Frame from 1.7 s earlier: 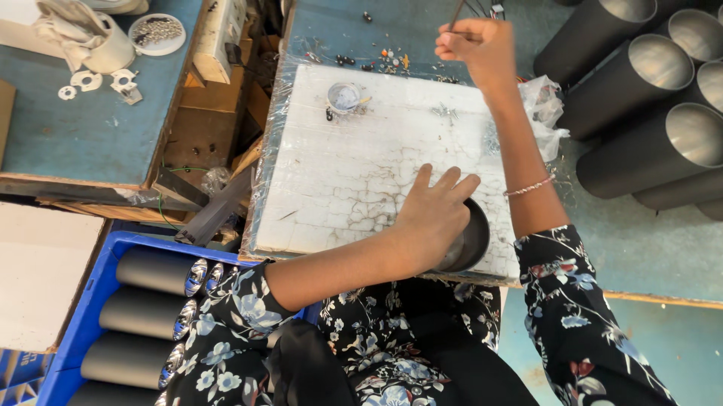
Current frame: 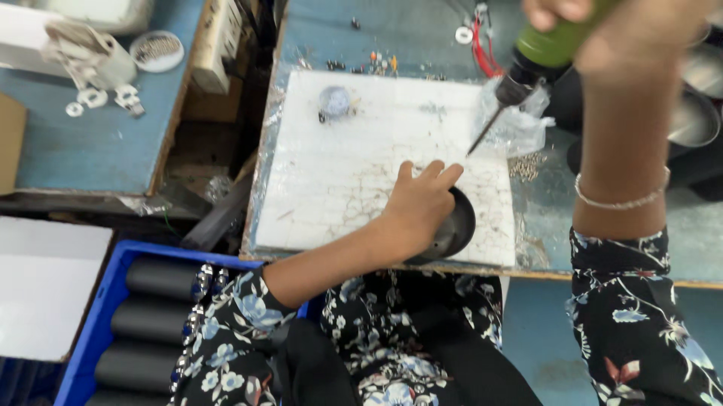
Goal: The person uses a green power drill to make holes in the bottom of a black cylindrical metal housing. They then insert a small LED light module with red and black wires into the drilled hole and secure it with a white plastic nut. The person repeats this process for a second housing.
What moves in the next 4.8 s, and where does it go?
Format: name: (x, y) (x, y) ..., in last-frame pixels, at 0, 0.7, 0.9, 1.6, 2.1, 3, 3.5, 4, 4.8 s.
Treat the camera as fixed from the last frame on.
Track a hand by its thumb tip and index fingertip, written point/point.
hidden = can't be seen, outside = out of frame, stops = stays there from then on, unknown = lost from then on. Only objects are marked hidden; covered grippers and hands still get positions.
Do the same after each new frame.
green power drill: hidden (574, 166) (566, 164) (546, 153) (668, 119) (660, 72) (627, 145) (586, 126) (564, 95)
small screw: hidden hidden hidden hidden hidden hidden (412, 112) (436, 198) hidden
left hand: (429, 227)/(432, 218) (428, 229)/(428, 217) (432, 224)/(434, 215) (435, 217)/(439, 209) (425, 220)/(424, 202) (443, 146)/(443, 141) (417, 116)/(408, 119) (437, 206)/(431, 180) (439, 229)/(412, 160)

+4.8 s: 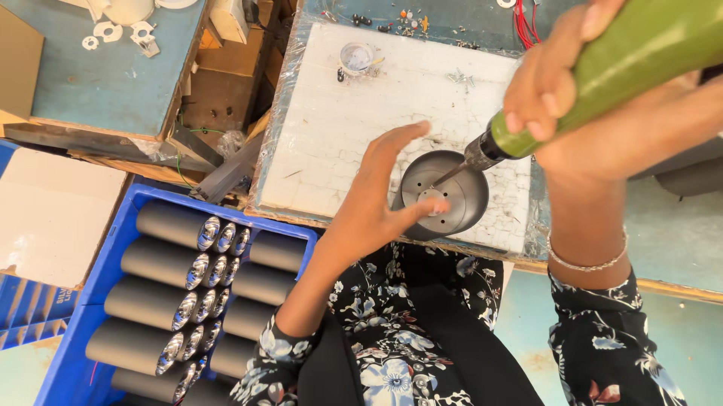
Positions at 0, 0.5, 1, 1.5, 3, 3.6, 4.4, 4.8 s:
black cylindrical housing: (444, 194) (440, 194) (440, 197) (440, 198) (444, 202) (445, 202) (441, 239) (604, 234)
green power drill: (604, 70) (548, 64) (538, 67) (521, 67) (593, 150) (608, 110) outside outside
left hand: (441, 212)/(420, 133) (457, 252)/(402, 150) (456, 247)/(404, 153) (456, 245)/(407, 156) (457, 248)/(414, 164) (458, 249)/(415, 165) (464, 291)/(410, 204) (583, 312)/(584, 188)
right hand: outside/(582, 81) (669, 80)/(518, 75) (617, 75)/(485, 70) (583, 76)/(476, 78) (641, 200)/(542, 132) (516, 128)/(546, 123) (548, 128)/outside (554, 272)/(623, 226)

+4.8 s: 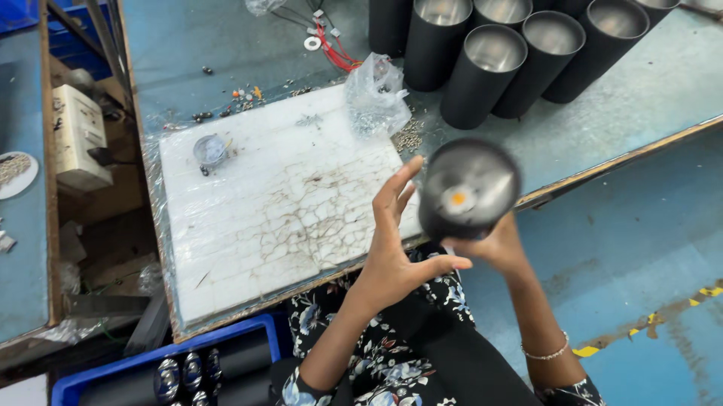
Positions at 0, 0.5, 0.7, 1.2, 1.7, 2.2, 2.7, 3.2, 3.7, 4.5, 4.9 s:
black cylindrical housing: (468, 189) (656, 89) (655, 77) (597, 101) stops
black cylindrical housing: hidden hidden hidden hidden outside outside outside (366, 224) (313, 220) (320, 231) (317, 243)
LED module with red and black wires: hidden hidden hidden hidden hidden hidden hidden hidden hidden (326, 50) (321, 27)
left hand: (457, 266)/(394, 179) (287, 235)/(293, 238) (290, 236)/(300, 249) (379, 212)/(380, 230) (396, 199)/(389, 212) (399, 202)/(392, 211) (394, 213)/(388, 214) (382, 251)/(304, 212) (322, 268)/(298, 191) (318, 280)/(310, 200) (317, 287)/(322, 215)
right hand: (447, 242)/(471, 178) (593, 114)/(678, 110) (596, 105)/(680, 96) outside outside outside outside (395, 196)/(380, 192) (342, 74)/(342, 72) (347, 71)/(348, 68) (349, 18)/(353, 15)

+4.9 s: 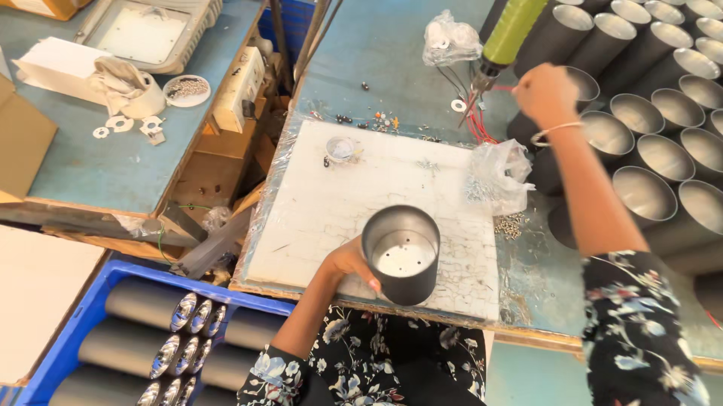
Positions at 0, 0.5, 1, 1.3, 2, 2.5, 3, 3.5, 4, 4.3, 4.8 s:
black cylindrical housing: (401, 254) (426, 259) stops
LED module with red and black wires: (488, 88) (531, 160) (521, 234) (502, 197) (471, 250) (471, 247) (464, 243) (452, 231) (451, 230) (452, 237) (458, 246)
left hand: (380, 290)/(410, 233) (423, 244)/(409, 164) (455, 268)/(452, 261) (392, 237)/(394, 229) (400, 251)/(403, 248) (407, 247)/(404, 248) (403, 250)/(402, 249) (401, 253)/(405, 249) (410, 265)/(405, 249) (405, 275)/(414, 236) (406, 249)/(402, 247)
right hand: (517, 92)/(520, 91) (532, 222)/(534, 219) (508, 251)/(509, 246) (507, 253)/(510, 246) (446, 271)/(443, 251) (442, 273)/(438, 256) (438, 268)/(442, 254) (439, 270)/(445, 262) (439, 276)/(443, 266) (436, 272)/(440, 266) (440, 275)/(448, 255)

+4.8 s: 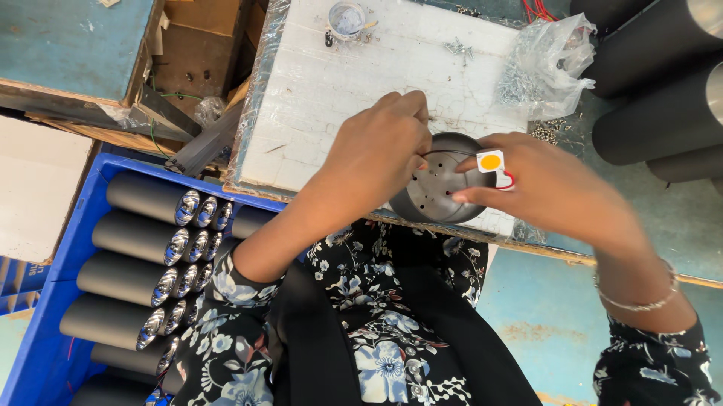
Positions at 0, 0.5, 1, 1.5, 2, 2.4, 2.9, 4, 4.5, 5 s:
LED module with red and black wires: (490, 161) (481, 153) (473, 154) (458, 151) (450, 149) (458, 161) (465, 147) (448, 155) (443, 159) (441, 160)
small paste applicator stick: (368, 26) (368, 26) (368, 26) (368, 26) (368, 26) (368, 26) (368, 26) (366, 8) (331, 7) outside
left hand: (422, 162)/(416, 160) (426, 166)/(425, 156) (420, 151)/(423, 144) (423, 181)/(419, 163) (416, 159)/(414, 153) (428, 198)/(419, 185) (439, 166)/(468, 129) (430, 162)/(437, 154) (428, 166)/(433, 159) (426, 170)/(433, 163)
right hand: (461, 197)/(474, 171) (482, 188)/(482, 174) (459, 187)/(464, 178) (453, 185)/(465, 177) (453, 171)/(478, 177) (467, 173)/(478, 166) (465, 173)/(482, 160) (377, 13)/outside (339, 3)/(338, 2) outside/(350, 0)

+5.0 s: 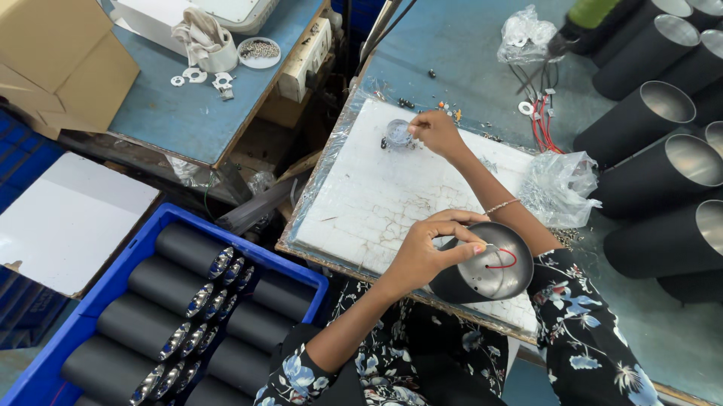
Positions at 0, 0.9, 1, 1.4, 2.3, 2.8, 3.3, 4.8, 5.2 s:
LED module with red and black wires: (488, 246) (496, 247) (497, 250) (498, 243) (492, 232) (491, 230) (493, 232) (495, 233) (499, 236)
small paste applicator stick: (409, 129) (421, 144) (423, 145) (457, 146) (529, 239) (518, 252) (525, 253) (524, 238) (447, 128)
left hand: (476, 252)/(480, 248) (480, 255)/(488, 244) (481, 256)/(489, 245) (483, 249)/(485, 240) (479, 234)/(483, 242) (472, 231)/(483, 238) (473, 234)/(485, 241) (477, 237)/(482, 246) (481, 242)/(484, 237)
right hand: (410, 129)/(410, 130) (427, 139)/(427, 141) (431, 140)/(430, 143) (465, 145)/(462, 147) (538, 241)/(536, 234) (512, 272)/(515, 262) (525, 274)/(520, 258) (536, 260)/(541, 252) (459, 137)/(458, 131)

